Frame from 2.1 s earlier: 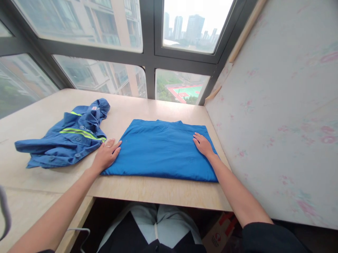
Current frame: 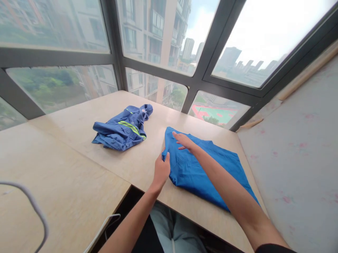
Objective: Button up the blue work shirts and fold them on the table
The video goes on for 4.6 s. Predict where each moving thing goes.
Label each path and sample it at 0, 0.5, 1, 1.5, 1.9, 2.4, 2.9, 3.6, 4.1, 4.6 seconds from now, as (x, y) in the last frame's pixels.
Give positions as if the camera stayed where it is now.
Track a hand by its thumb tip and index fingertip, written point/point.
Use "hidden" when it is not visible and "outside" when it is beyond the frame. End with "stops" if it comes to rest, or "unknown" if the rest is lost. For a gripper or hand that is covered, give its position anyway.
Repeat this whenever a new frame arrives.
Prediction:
bright blue work shirt with yellow stripes: (203, 167) (203, 173) (185, 159) (189, 164) (189, 163) (186, 164) (190, 166) (187, 166) (191, 168) (192, 168)
left hand: (171, 155)/(170, 151) (180, 172)/(180, 154) (187, 159)/(195, 143) (203, 203)/(215, 190) (201, 196)/(217, 190) (197, 196)/(211, 189) (174, 176)/(177, 162) (164, 177)/(165, 162) (182, 167)/(180, 168) (182, 171)/(180, 171)
right hand: (172, 133)/(173, 137) (175, 136)/(178, 132) (187, 121)/(192, 118) (207, 153)/(207, 153) (210, 153)/(210, 152) (211, 153)/(212, 152) (211, 154)/(212, 151) (209, 154)/(212, 151) (212, 153)/(214, 151) (212, 153)/(214, 151)

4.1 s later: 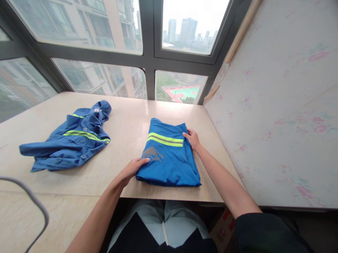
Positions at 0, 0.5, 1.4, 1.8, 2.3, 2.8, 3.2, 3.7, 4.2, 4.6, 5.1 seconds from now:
bright blue work shirt with yellow stripes: (168, 153) (169, 153) (171, 156) (169, 154) (171, 154) (174, 153) (174, 153) (181, 156) (191, 157) (201, 153) (201, 153)
left hand: (151, 158)/(153, 159) (153, 161)/(153, 162) (151, 170)/(151, 172) (153, 171)/(153, 173) (156, 175)/(153, 171) (160, 175)/(152, 169) (162, 174)/(154, 171) (164, 187)/(158, 172) (182, 174)/(179, 157) (195, 171)/(190, 153) (195, 145)/(189, 134)
right hand: (183, 133)/(184, 130) (183, 133)/(185, 130) (177, 131)/(178, 123) (151, 132)/(153, 126) (156, 129)/(156, 126) (167, 164)/(164, 153) (179, 156)/(178, 147) (187, 160)/(185, 150) (197, 161)/(194, 151) (209, 155)/(210, 144) (209, 153)/(212, 143)

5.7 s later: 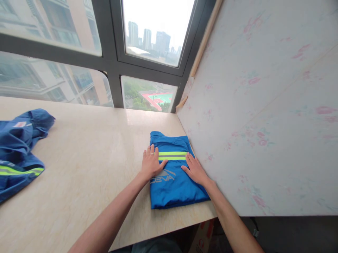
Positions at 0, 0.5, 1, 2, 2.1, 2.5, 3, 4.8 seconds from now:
darker violet-blue work shirt with yellow stripes: (18, 151) (18, 151) (18, 151) (18, 151) (18, 151) outside (50, 177) (70, 181)
left hand: (166, 159)/(157, 147) (167, 158)/(158, 146) (169, 157)/(161, 146) (73, 195)/(79, 192) (78, 194)/(82, 189) (82, 193)/(90, 186) unknown
right hand: (181, 166)/(185, 155) (175, 164)/(177, 156) (178, 163)/(180, 155) (4, 216)/outside outside (62, 155)/(60, 159) (126, 172)/(126, 169) (139, 152)/(141, 154)

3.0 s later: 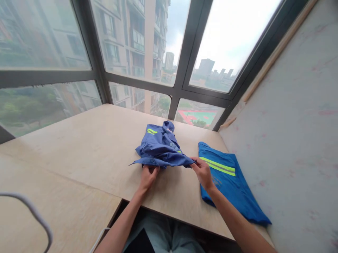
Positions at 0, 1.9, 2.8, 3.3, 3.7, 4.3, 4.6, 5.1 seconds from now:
darker violet-blue work shirt with yellow stripes: (160, 148) (169, 153) (176, 173) (163, 176) (157, 173) (156, 159) stops
right hand: (189, 161)/(187, 160) (190, 154)/(190, 156) (194, 121)/(195, 118) (190, 156)/(189, 148) (196, 140)/(195, 140) (198, 132)/(200, 131) (192, 136)/(192, 132) (193, 179)/(190, 165)

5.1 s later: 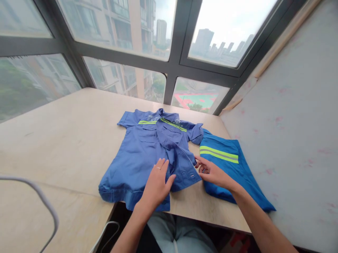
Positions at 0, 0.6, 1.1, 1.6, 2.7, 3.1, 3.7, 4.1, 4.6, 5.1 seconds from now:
darker violet-blue work shirt with yellow stripes: (152, 153) (155, 156) (157, 154) (166, 157) (160, 146) (160, 146) (162, 142) (165, 137) (166, 134) (162, 135)
left hand: (173, 175)/(169, 161) (178, 195)/(169, 174) (158, 181)/(154, 194) (149, 180)/(151, 181) (142, 154)/(135, 147) (145, 166)/(141, 151) (140, 170)/(142, 171) (141, 149)/(140, 152) (147, 154)/(152, 153) (129, 159)/(132, 159)
right hand: (196, 173)/(191, 157) (179, 190)/(175, 176) (187, 174)/(188, 163) (208, 184)/(204, 170) (174, 147)/(177, 139) (177, 141)/(178, 134) (184, 163)/(180, 163) (197, 144)/(193, 143) (178, 166)/(176, 160) (181, 165)/(173, 161)

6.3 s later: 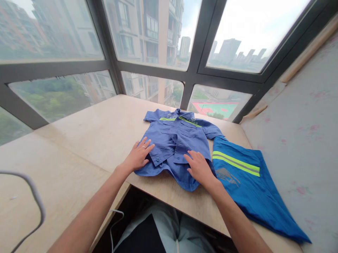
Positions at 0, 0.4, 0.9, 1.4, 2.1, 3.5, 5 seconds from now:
left hand: (145, 160)/(154, 147) (159, 181)/(164, 166) (151, 179)/(152, 173) (151, 163)/(146, 161) (177, 168)/(175, 171) (182, 168)/(183, 172) (178, 166)/(174, 167)
right hand: (189, 168)/(183, 157) (173, 198)/(169, 177) (179, 207)/(173, 185) (184, 167)/(179, 165) (182, 166)/(177, 162) (187, 168)/(183, 165) (180, 168)/(179, 167)

